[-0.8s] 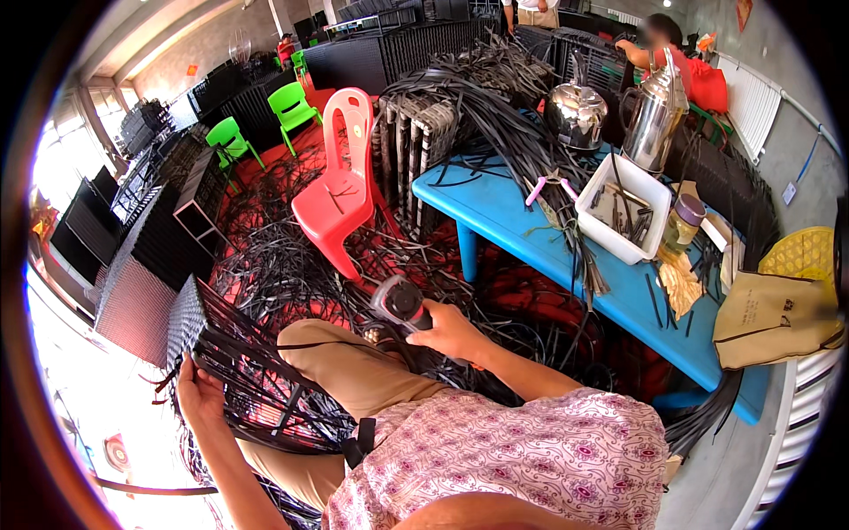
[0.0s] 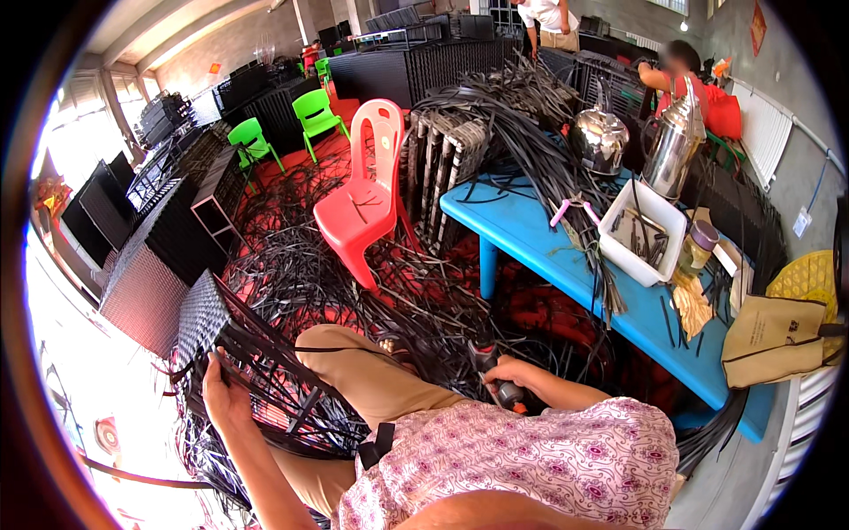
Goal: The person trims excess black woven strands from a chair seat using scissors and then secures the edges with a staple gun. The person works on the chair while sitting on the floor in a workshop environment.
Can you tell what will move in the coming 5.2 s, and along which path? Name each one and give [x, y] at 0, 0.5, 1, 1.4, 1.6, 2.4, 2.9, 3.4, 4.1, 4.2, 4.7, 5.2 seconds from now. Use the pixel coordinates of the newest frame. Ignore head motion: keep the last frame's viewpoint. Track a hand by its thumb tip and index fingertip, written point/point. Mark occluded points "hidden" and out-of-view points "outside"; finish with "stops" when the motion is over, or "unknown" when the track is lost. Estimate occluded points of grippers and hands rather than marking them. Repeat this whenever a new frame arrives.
grey and red staple gun: [496, 375] [502, 384] [490, 390] stops
right hand: [484, 382]/[487, 380] [492, 399]/[496, 394] [489, 408]/[497, 401] stops

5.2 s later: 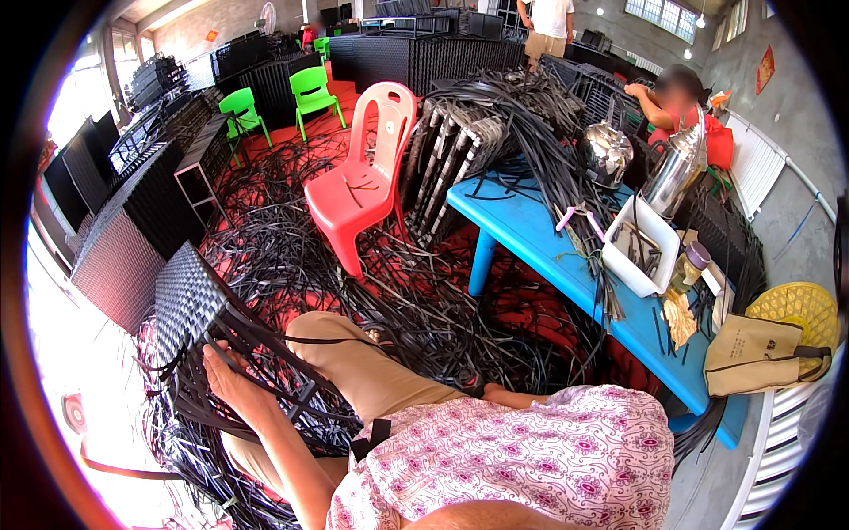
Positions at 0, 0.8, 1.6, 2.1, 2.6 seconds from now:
grey and red staple gun: [474, 387] [473, 387] [489, 296] [434, 254] [289, 352]
left hand: [205, 347]/[224, 343] [205, 344]/[224, 340] [203, 340]/[225, 333] [216, 341]/[236, 336] [224, 335]/[232, 326]
right hand: [474, 405]/[485, 397] [476, 403]/[483, 395] [479, 309]/[480, 294] [430, 294]/[429, 231] [307, 405]/[310, 391]

